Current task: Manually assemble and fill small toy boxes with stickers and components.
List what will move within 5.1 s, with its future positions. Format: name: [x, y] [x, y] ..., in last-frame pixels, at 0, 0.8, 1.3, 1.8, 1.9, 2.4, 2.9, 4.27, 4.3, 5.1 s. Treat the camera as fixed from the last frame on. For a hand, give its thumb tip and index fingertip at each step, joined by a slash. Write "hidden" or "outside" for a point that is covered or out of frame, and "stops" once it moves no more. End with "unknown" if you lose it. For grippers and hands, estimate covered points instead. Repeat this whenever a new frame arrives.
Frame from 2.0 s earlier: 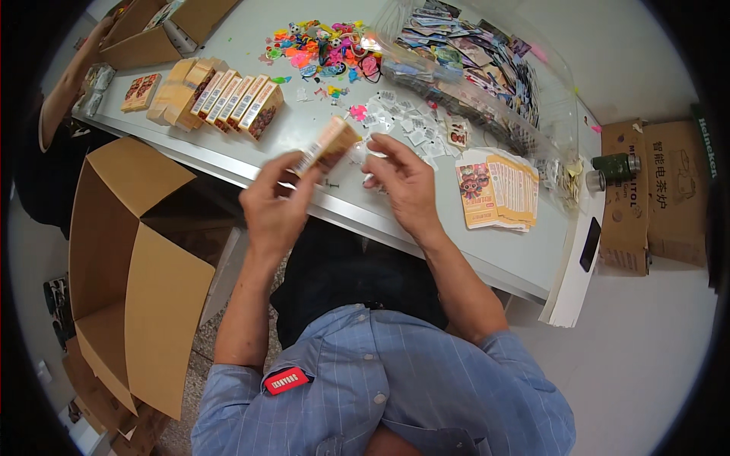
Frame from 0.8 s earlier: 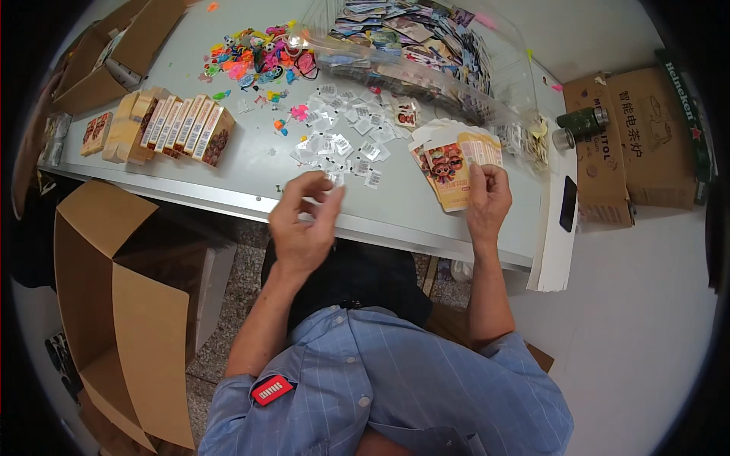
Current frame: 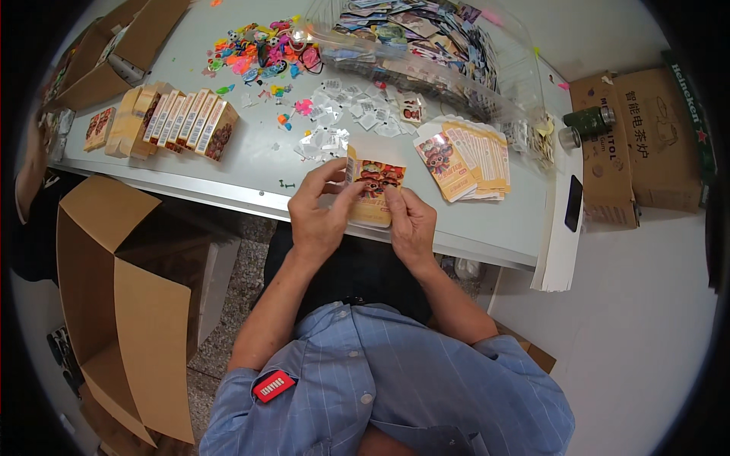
orange printed toy carton: [374, 192] [368, 208] [367, 207] [368, 208] [369, 207] [371, 209] [367, 190] [358, 178] stops
dark blue picture card: hidden hidden hidden hidden hidden hidden hidden [441, 31] [442, 32] [372, 137]
left hand: [360, 187]/[343, 160] [352, 207]/[362, 185] [357, 195]/[364, 178] [359, 195]/[365, 180] [359, 193]/[365, 180] [358, 213]/[363, 201] [350, 209]/[331, 163] [346, 198]/[341, 169] stops
right hand: [389, 192]/[381, 200] [384, 208]/[386, 188] [388, 209]/[390, 188] [390, 203]/[388, 193] [391, 201]/[388, 191] [400, 207]/[401, 174] [385, 205]/[402, 142] [458, 34]/[451, 18] [459, 34]/[452, 18] [393, 138]/[403, 116]

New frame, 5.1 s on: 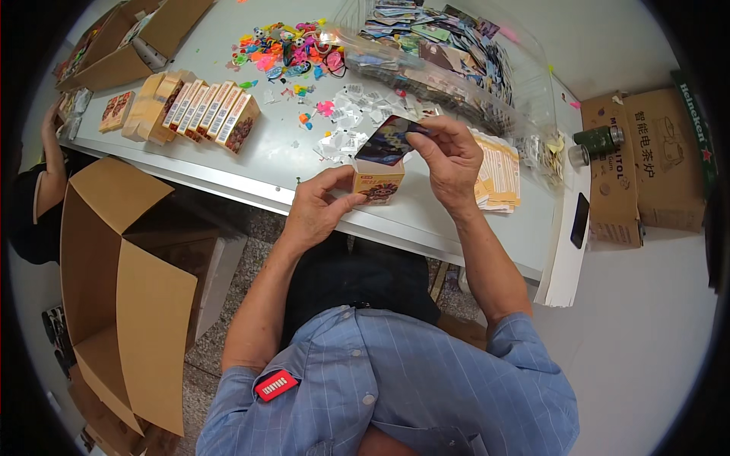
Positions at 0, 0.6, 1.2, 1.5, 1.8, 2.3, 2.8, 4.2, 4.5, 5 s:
dark blue picture card: [390, 140] [381, 163] [375, 165] [375, 163] [377, 165] [379, 169] [379, 168] [394, 177] stops
small white barcode packet: hidden hidden [406, 148] [406, 150] [423, 144] hidden hidden hidden hidden hidden
right hand: [411, 143]/[421, 122] [404, 159]/[399, 151] [407, 154]/[415, 150] [409, 157]/[416, 159] [429, 153]/[435, 150] [418, 154]/[412, 147] [431, 126]/[431, 119] [302, 74]/[301, 66] [282, 70]/[282, 64] [285, 78]/[286, 72]

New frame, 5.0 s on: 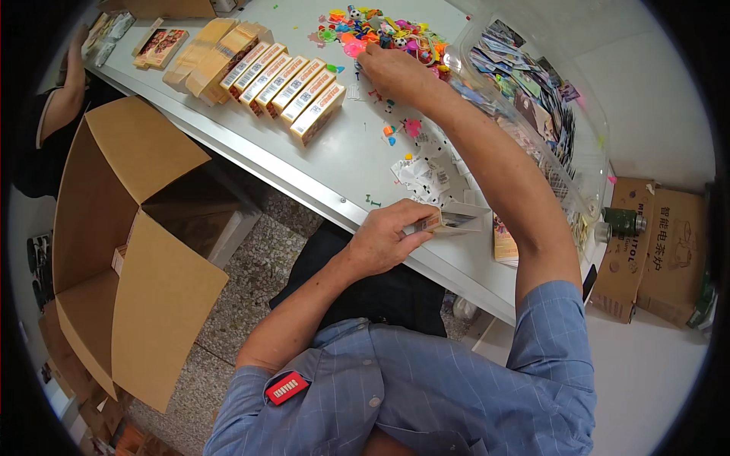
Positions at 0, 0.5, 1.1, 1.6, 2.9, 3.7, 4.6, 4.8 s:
orange printed toy carton: [445, 221] [449, 217] [449, 220] [451, 226] [437, 239] stops
dark blue picture card: [457, 219] [455, 212] [448, 209] [453, 214] [440, 217] hidden hidden hidden
small blue plastic toy: [360, 68] [455, 99] hidden hidden hidden hidden hidden hidden
left hand: [429, 236]/[435, 213] [427, 234]/[432, 208] [426, 232]/[431, 206] [424, 234]/[432, 207] [411, 231]/[427, 210] [424, 232]/[435, 216] stops
right hand: [368, 73]/[370, 66] [448, 127]/[448, 112] [474, 218]/[477, 204] [491, 215]/[483, 208] [456, 218]/[449, 211] [445, 242]/[446, 228] stops

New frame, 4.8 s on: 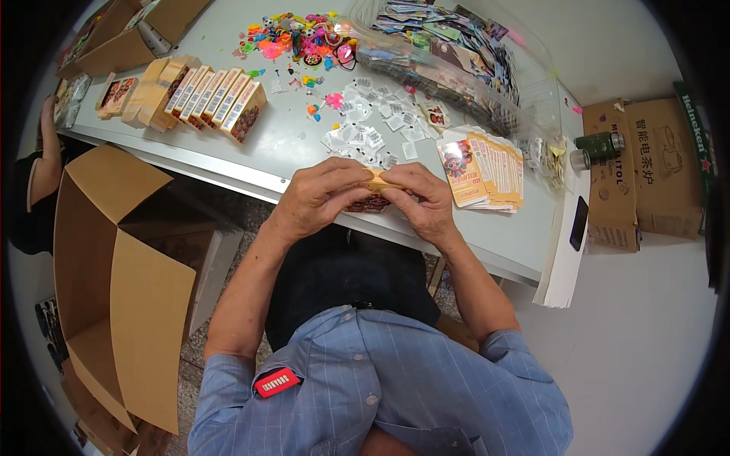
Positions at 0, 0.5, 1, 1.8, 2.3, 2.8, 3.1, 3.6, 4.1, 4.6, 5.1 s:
orange printed toy carton: [371, 193] [372, 185] [255, 110] stops
orange printed toy carton: [463, 172] [463, 172] [463, 172] [476, 166] [394, 225] [383, 184] [377, 183] [376, 195] [377, 196] [376, 197] [399, 222]
left hand: [361, 191]/[367, 177] [359, 197]/[354, 165] [246, 133]/[234, 125] [348, 181]/[339, 163] [413, 255]/[418, 198] [369, 184]/[360, 139] [362, 181]/[355, 144] [355, 186]/[362, 162] [363, 181]/[370, 166] [364, 178]/[371, 166] [374, 241]/[381, 229]
right hand: [387, 195]/[383, 176] [394, 183]/[387, 168] [376, 190]/[370, 176] [490, 164]/[494, 161] [414, 232]/[393, 210] [398, 185]/[404, 161] [385, 188]/[402, 151] [390, 189]/[393, 172] [391, 189]/[389, 175] [394, 183]/[389, 172] [408, 204]/[401, 194]

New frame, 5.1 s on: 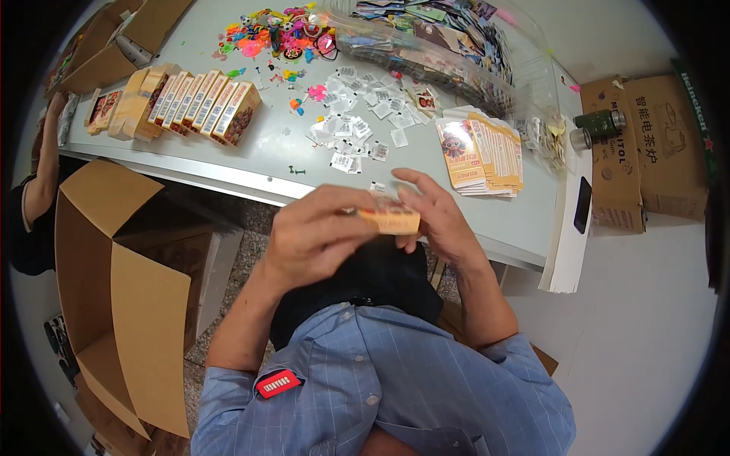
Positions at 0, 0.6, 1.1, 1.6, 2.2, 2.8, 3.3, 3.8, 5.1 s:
orange printed toy carton: [389, 215] [360, 168] [359, 168] [359, 166] [360, 169] [363, 172] [360, 169] [323, 145] [325, 143]
dark brown picture card: hidden hidden [430, 34] [473, 20] [375, 113] [366, 128] [356, 140] [307, 118] hidden
left hand: [366, 236]/[370, 224] [343, 183]/[338, 154] [345, 183]/[339, 152] [347, 179]/[342, 147] [347, 180]/[342, 149] [348, 180]/[343, 149] [348, 180]/[342, 148] [311, 154]/[303, 129] [312, 152]/[303, 126]
right hand: [401, 195]/[395, 185] [428, 136]/[443, 93] [435, 50]/[423, 15] [473, 17]/outside [381, 113]/[400, 89] [367, 123]/[366, 100] [369, 134]/[369, 119] [396, 168]/[397, 148] [390, 155]/[393, 149]

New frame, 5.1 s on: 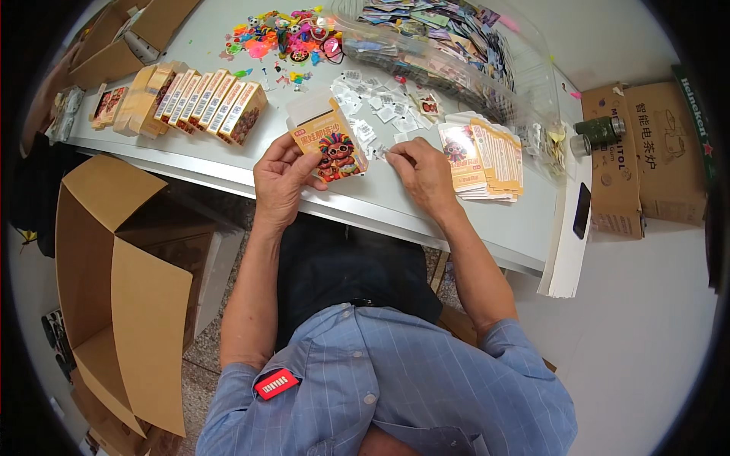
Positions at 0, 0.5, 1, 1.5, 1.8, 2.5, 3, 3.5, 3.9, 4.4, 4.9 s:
orange printed toy carton: [328, 145] [369, 175] [370, 169] [365, 170] [367, 170] [370, 169] stops
yellow-backed cartoon sticker: [429, 104] [429, 104] [429, 104] [417, 108] [434, 118] [382, 141] [385, 136] hidden hidden hidden hidden
round black patterned toy: [299, 55] [299, 55] [299, 55] [299, 55] [299, 55] [299, 55] [299, 55] [299, 55] [299, 55] [298, 66] [297, 78]
left hand: [315, 153]/[307, 128] [352, 188]/[350, 157] [354, 185]/[353, 153] [351, 185]/[348, 154] [352, 185]/[350, 153] [354, 185]/[354, 154] [355, 185]/[354, 154] [353, 185]/[352, 155] [357, 189]/[355, 160] stops
right hand: [392, 158]/[395, 152] [398, 164]/[402, 156] [433, 110]/[433, 97] [428, 115]/[430, 109] [436, 122]/[435, 115] [420, 146]/[417, 129] [397, 144]/[396, 132] [385, 146]/[379, 131] [327, 72]/[324, 56] [300, 69]/[300, 51] [313, 81]/[316, 75]

